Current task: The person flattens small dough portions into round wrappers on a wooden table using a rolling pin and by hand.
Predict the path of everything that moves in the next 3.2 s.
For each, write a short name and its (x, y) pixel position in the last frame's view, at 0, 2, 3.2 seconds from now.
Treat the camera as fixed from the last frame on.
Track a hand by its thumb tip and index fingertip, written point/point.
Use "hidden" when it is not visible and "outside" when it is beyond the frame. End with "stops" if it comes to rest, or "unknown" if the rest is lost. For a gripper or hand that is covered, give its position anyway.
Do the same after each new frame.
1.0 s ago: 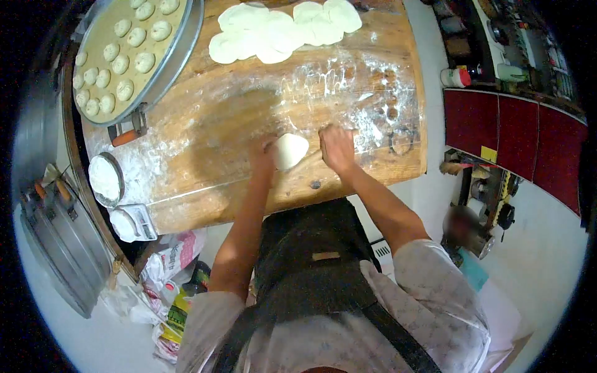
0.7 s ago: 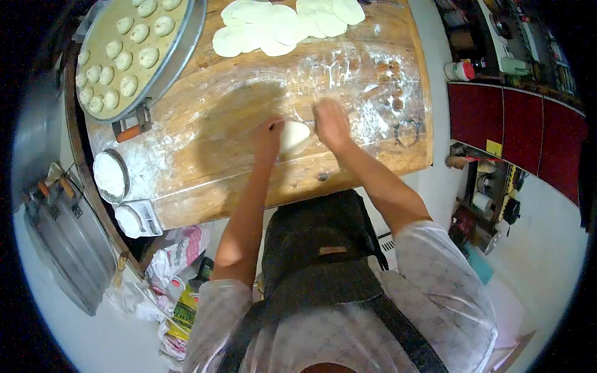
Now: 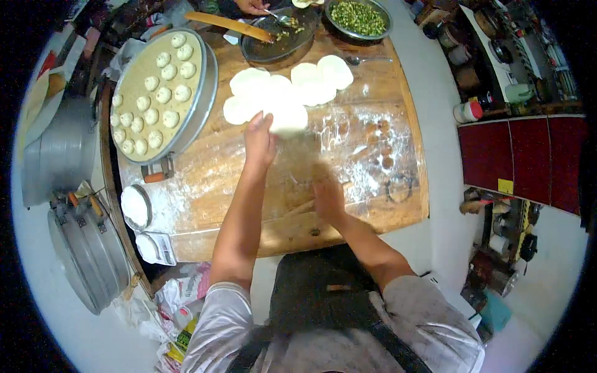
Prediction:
round dough wrapper: (288, 119) (275, 113) (275, 113)
wooden rolling pin: (325, 194) (158, 207) (158, 207)
left hand: (269, 112)/(269, 107) (144, 210)/(141, 206) (347, 143)/(337, 119)
right hand: (316, 187)/(315, 178) (275, 250)/(276, 246) (386, 259)/(386, 257)

